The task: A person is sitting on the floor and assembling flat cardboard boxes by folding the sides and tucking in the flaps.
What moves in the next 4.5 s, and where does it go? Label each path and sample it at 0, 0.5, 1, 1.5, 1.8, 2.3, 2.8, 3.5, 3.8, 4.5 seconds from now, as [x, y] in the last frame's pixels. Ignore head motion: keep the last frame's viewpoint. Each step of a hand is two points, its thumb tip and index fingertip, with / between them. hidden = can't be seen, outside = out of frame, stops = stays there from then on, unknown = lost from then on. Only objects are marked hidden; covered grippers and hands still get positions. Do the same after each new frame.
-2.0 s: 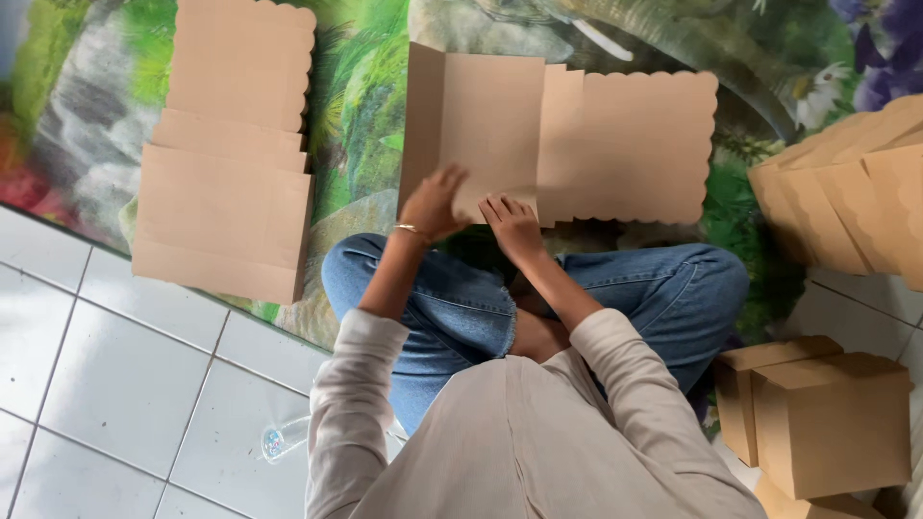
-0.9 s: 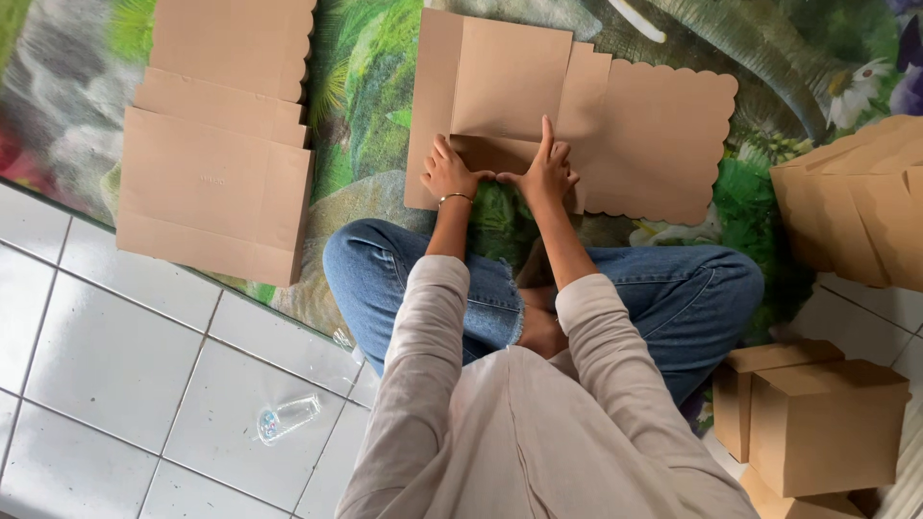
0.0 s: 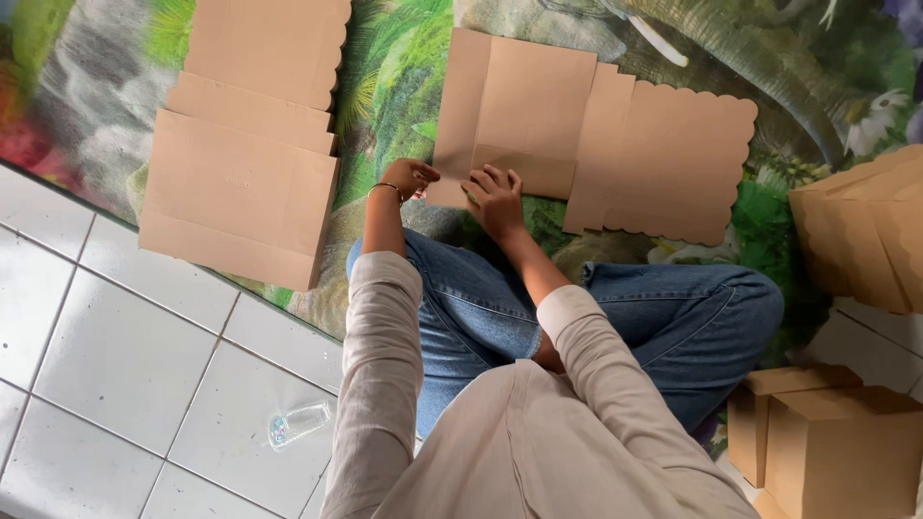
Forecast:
brown cardboard box blank with scalloped lid: [598, 141] [596, 135] [573, 144] [557, 145] [556, 142] [547, 142] [508, 134] stops
left hand: [426, 183]/[439, 176] [445, 181]/[423, 173] [421, 164]/[398, 150] [510, 222]/[522, 200] [527, 208]/[522, 199] [515, 198]/[508, 192] [505, 211]/[504, 205] [524, 212]/[523, 210] [530, 212]/[522, 205] [527, 217]/[508, 182]
right hand: [470, 196]/[463, 183] [458, 181]/[479, 164] [520, 222]/[526, 193] [547, 225]/[544, 208] [554, 224]/[554, 207] [548, 238]/[569, 190] [544, 237]/[550, 221] [552, 230]/[552, 222] [551, 216]/[560, 220] [616, 229]/[636, 240]

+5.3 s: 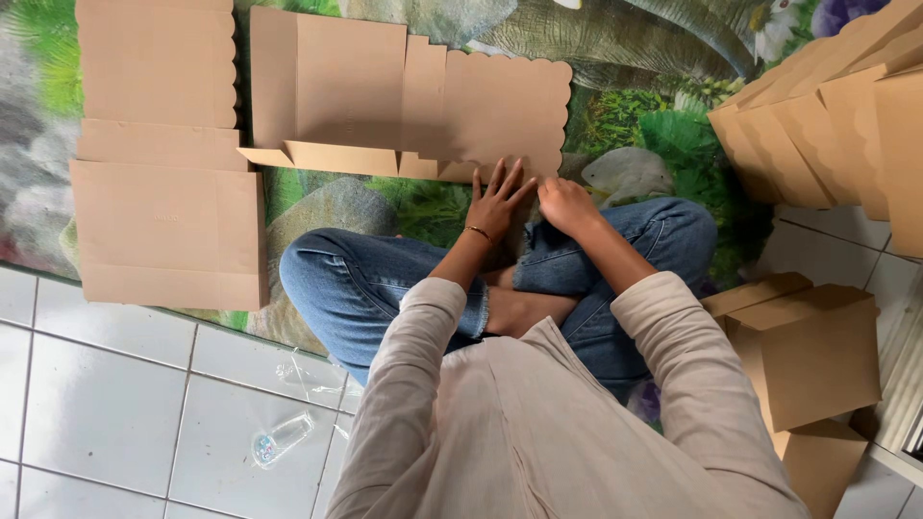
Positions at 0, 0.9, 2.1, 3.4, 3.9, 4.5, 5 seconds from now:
brown cardboard box blank with scalloped lid: [420, 104] [436, 127] [509, 108] [504, 104] [490, 109] [509, 95] [513, 96]
left hand: [510, 201]/[537, 177] [518, 206]/[471, 204] [421, 207]/[411, 181] [427, 186]/[409, 172] [386, 205]/[384, 199] [384, 185]/[384, 171] [396, 192]/[396, 180]
right hand: [546, 193]/[552, 199] [544, 235]/[569, 242] [420, 206]/[409, 197] [465, 168]/[478, 152] [424, 188]/[407, 169] [406, 176]/[407, 174] [405, 183]/[404, 178]

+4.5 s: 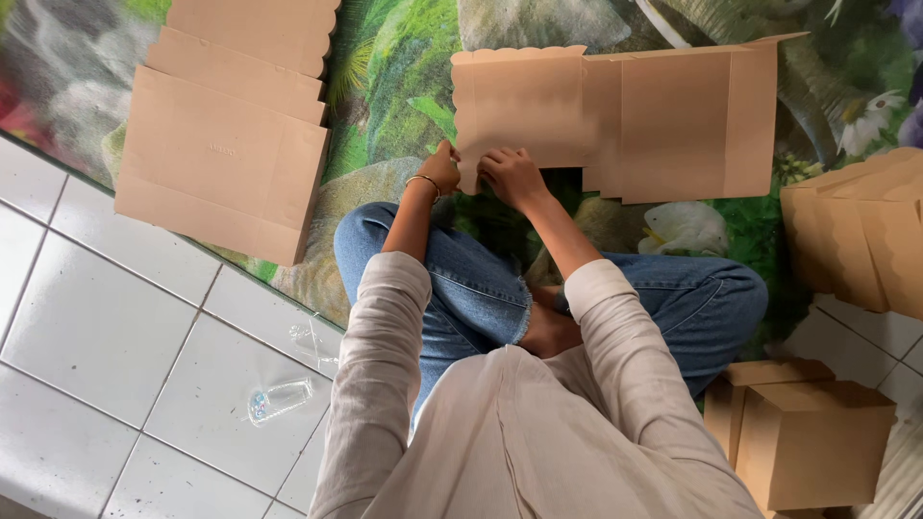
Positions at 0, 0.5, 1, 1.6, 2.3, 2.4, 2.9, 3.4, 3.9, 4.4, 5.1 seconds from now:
brown cardboard box blank with scalloped lid: [607, 121] [606, 123] [587, 125] [545, 128] [548, 115] [548, 116] [519, 117] stops
left hand: [454, 175]/[457, 161] [458, 184]/[461, 172] [433, 158]/[432, 162] [487, 182]/[493, 167] [525, 161]/[502, 155] [528, 164]/[508, 144] [500, 154]/[496, 151] [519, 180]/[519, 173] [519, 186]/[524, 175] [565, 180]/[524, 165] [547, 177]/[520, 161]
right hand: [480, 172]/[482, 171] [476, 179]/[477, 174] [473, 178]/[479, 124] [532, 187]/[539, 177] [541, 169]/[558, 162] [537, 168]/[571, 150] [549, 218]/[556, 172] [562, 218]/[559, 192] [601, 192]/[604, 188] [591, 177]/[613, 151] [629, 184]/[661, 150]

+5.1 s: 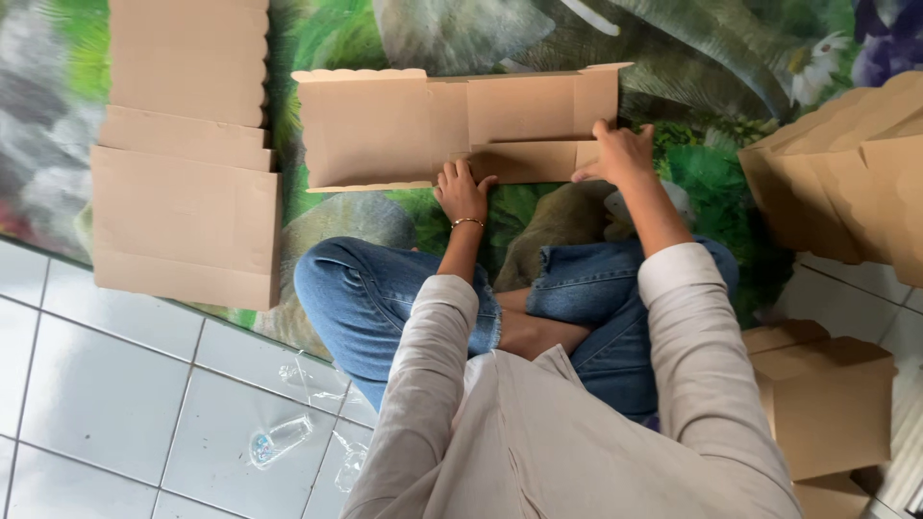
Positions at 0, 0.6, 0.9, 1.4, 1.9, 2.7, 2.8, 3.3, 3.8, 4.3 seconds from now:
brown cardboard box blank with scalloped lid: [454, 127] [450, 127] [441, 130] [504, 99] [506, 101] [506, 100] [508, 101] [511, 100] [514, 97] [509, 107]
left hand: [497, 182]/[467, 171] [490, 180]/[463, 168] [520, 200]/[467, 199] [475, 196]/[464, 181] [449, 207]/[405, 181] [434, 234]/[428, 206] [433, 234]/[429, 206] [466, 226]/[462, 215] [446, 193]/[441, 175] [452, 200]/[457, 173]
right hand: [574, 177]/[600, 138] [585, 181]/[597, 138] [577, 188]/[584, 184] [563, 236]/[577, 219] [553, 203]/[559, 173] [573, 220]/[557, 193] [567, 225]/[556, 199] [546, 228]/[555, 204] [555, 198]/[557, 204] [556, 201]/[569, 230]

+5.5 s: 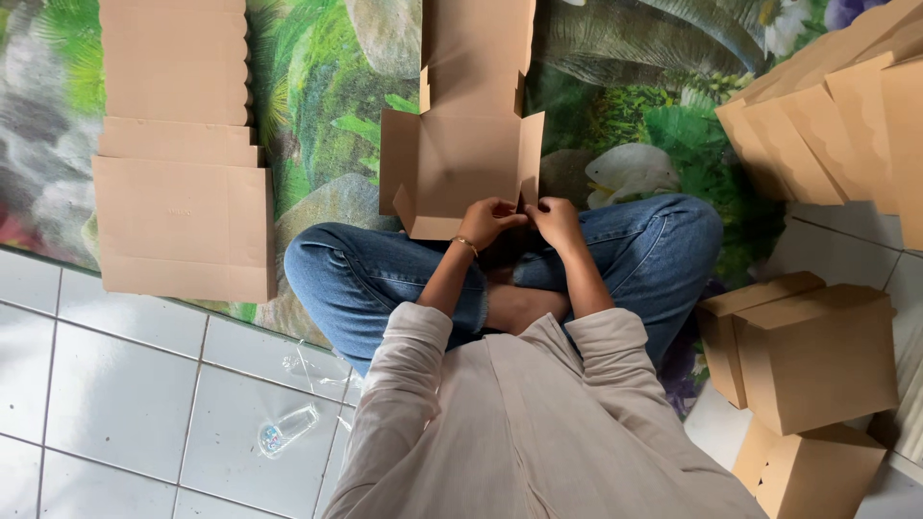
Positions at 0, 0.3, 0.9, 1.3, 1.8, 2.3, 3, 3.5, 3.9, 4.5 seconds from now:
left hand: [528, 221]/[515, 207] [524, 208]/[514, 205] [519, 204]/[509, 207] stops

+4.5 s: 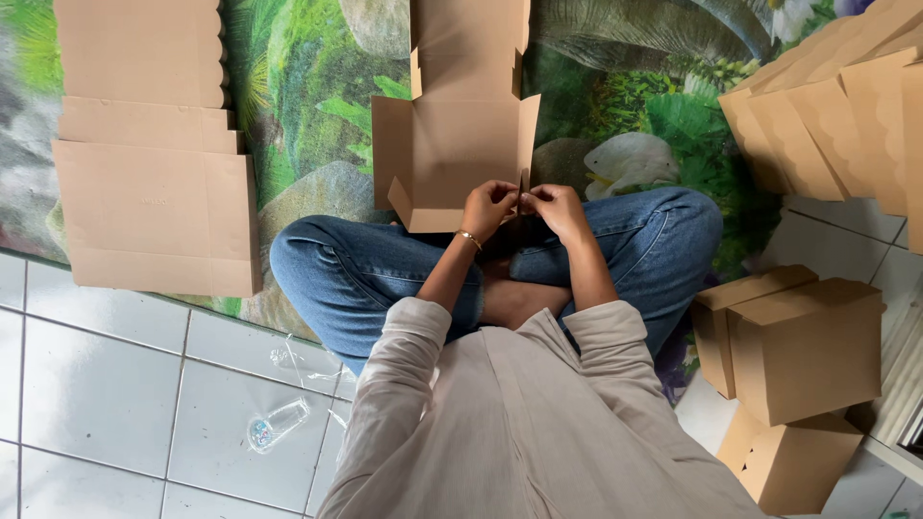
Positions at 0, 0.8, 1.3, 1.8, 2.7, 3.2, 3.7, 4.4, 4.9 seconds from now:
brown cardboard box blank with scalloped lid: [467, 89] [468, 87] [481, 91] [490, 84] [479, 94] stops
left hand: [514, 194]/[515, 187] [496, 187]/[497, 174] [424, 200]/[412, 192] [447, 203]/[445, 202] [462, 212]/[453, 216] [464, 212]/[454, 214] [467, 214]/[461, 216] [467, 208]/[463, 211] [466, 206]/[460, 206]
right hand: [519, 196]/[522, 196] [516, 196]/[527, 202] [431, 245]/[441, 227] [481, 198]/[486, 211] [467, 206]/[469, 211] [460, 215]/[457, 212] stops

